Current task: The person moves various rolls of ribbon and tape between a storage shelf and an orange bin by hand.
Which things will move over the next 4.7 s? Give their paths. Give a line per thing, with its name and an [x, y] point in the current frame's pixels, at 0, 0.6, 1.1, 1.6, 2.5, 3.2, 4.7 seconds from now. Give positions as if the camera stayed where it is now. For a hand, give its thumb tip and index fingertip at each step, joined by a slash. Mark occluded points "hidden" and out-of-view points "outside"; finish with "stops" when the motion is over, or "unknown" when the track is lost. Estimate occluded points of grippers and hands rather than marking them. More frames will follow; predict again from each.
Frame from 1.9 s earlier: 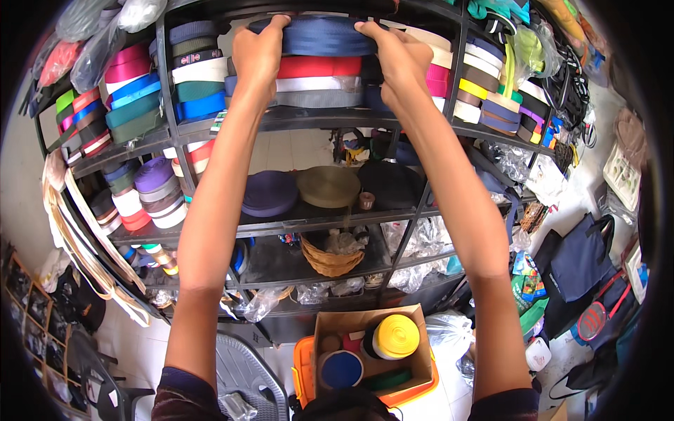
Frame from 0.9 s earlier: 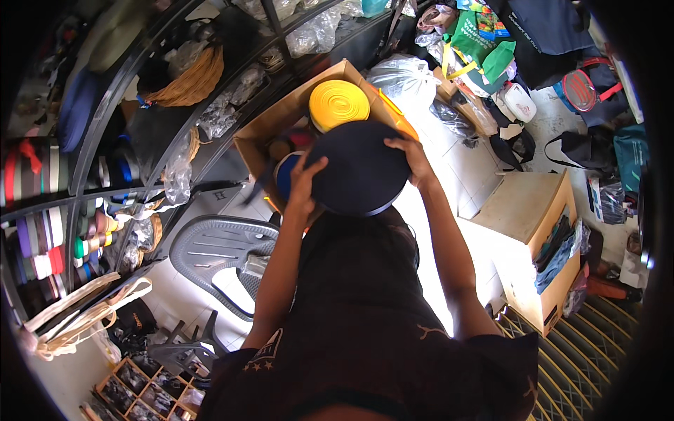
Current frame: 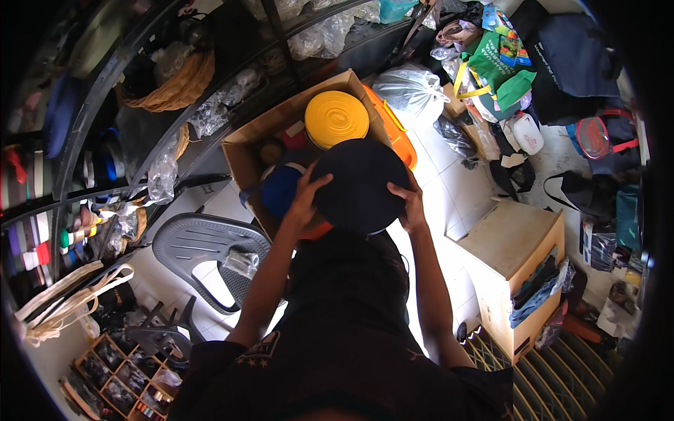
navy blue webbing roll: [359, 186] [352, 207] [347, 182] [326, 179] [321, 174] [351, 152] hidden
left hand: [334, 179]/[326, 162] [344, 169]/[349, 160] [338, 154]/[337, 126] [332, 167]/[304, 145] [311, 144]/[294, 123] [346, 169]/[326, 145] [324, 220]/[329, 216]
right hand: [391, 185]/[395, 163] [372, 182]/[361, 161] [372, 179]/[368, 152] [341, 176]/[341, 144] [347, 175]/[348, 141] [362, 164]/[362, 139] [337, 210]/[335, 205]

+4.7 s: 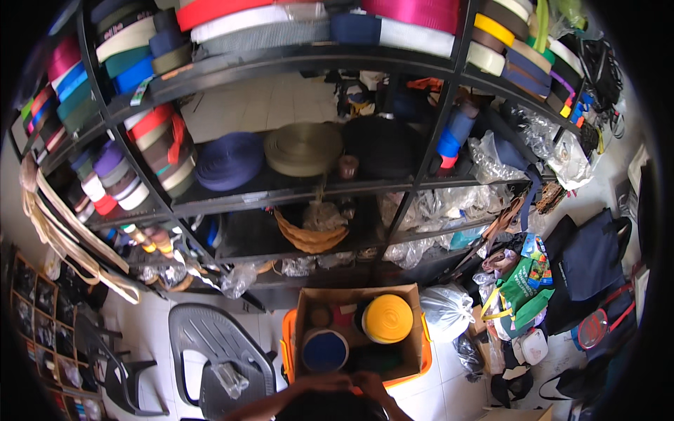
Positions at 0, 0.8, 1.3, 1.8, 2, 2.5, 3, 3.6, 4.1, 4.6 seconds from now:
left hand: [350, 386]/[353, 385] [327, 391]/[332, 387] [324, 396]/[325, 392] [304, 398]/[308, 393] [307, 399]/[312, 393] [296, 337]/[294, 328] [282, 135]/[285, 117] outside outside outside
right hand: [357, 384]/[356, 380] [335, 386]/[335, 382] [333, 400]/[334, 397] [310, 404]/[310, 398] [309, 405]/[310, 398] [330, 356]/[330, 350] [359, 78]/[376, 49] outside outside outside

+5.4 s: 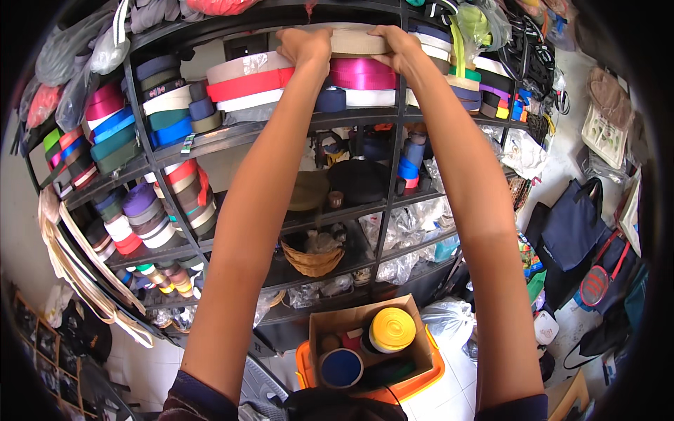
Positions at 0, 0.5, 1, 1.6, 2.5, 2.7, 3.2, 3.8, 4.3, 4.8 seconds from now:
tan webbing roll: [352, 41] [351, 125] [370, 256] [378, 312] [371, 324] [370, 325] [364, 334] [378, 330] [377, 322] [396, 321]
left hand: [325, 33]/[301, 36] [323, 167]/[273, 132] [320, 265]/[306, 235] [350, 315]/[343, 289] [350, 323]/[344, 303] [352, 324]/[346, 305] [348, 318]/[324, 285] [305, 304]/[301, 291] [322, 306]/[323, 294] [360, 302]/[362, 296]
right hand: [368, 32]/[376, 34] [405, 109]/[401, 102] [415, 241]/[422, 222] [411, 293]/[413, 274] [384, 244]/[373, 237] [353, 273]/[343, 258] [351, 316]/[357, 294] [372, 299]/[381, 287] [385, 282]/[386, 268] [418, 287]/[418, 283]

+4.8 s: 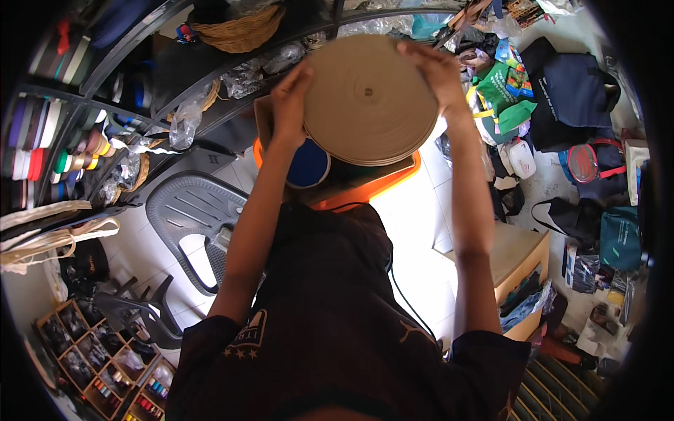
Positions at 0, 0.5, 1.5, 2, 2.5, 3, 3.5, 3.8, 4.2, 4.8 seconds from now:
tan webbing roll: [370, 99] [367, 165] [356, 160] [360, 150] stops
left hand: [310, 73]/[313, 65] [335, 161]/[334, 161] [353, 170]/[347, 172] [343, 101]/[347, 101] [331, 28]/[342, 27] outside unknown
right hand: [401, 53]/[399, 50] [390, 163]/[396, 154] [362, 163]/[366, 158] [377, 55]/[373, 50] unknown

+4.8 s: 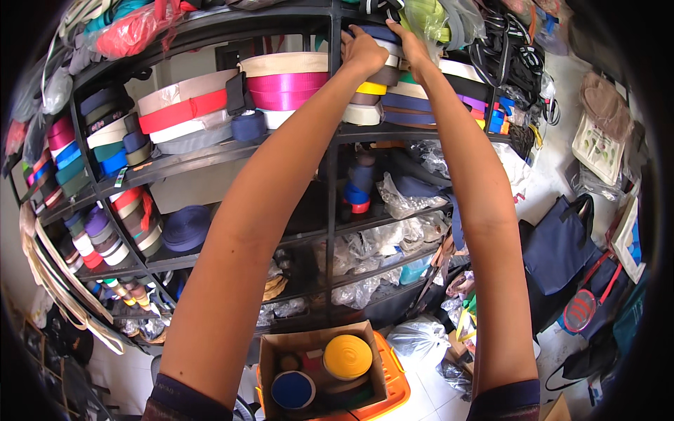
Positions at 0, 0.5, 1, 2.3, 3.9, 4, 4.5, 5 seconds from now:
cream webbing roll: [284, 63] [284, 63] [284, 63] [278, 43] hidden [313, 348] [324, 369] [314, 365]
left hand: [379, 52]/[347, 25] [381, 66]/[359, 41] [270, 69]/[263, 59] [262, 60]/[250, 41] unknown
right hand: [389, 21]/[398, 39] [378, 31]/[414, 38] [379, 41]/[418, 48] [279, 47]/[294, 33] unknown

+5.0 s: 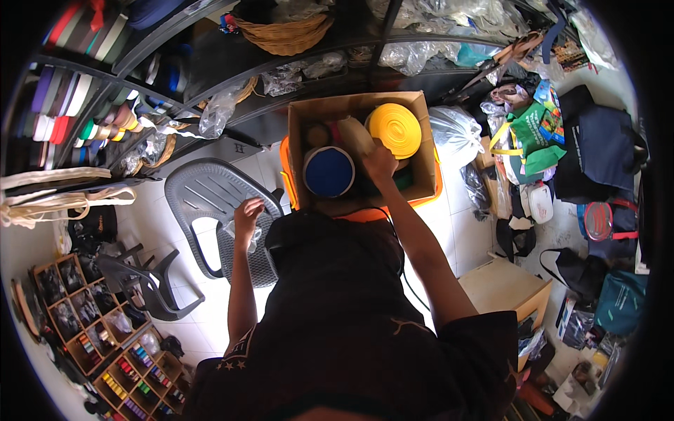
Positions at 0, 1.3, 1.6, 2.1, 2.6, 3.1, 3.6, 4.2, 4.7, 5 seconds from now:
cream webbing roll: [357, 139] [340, 142] stops

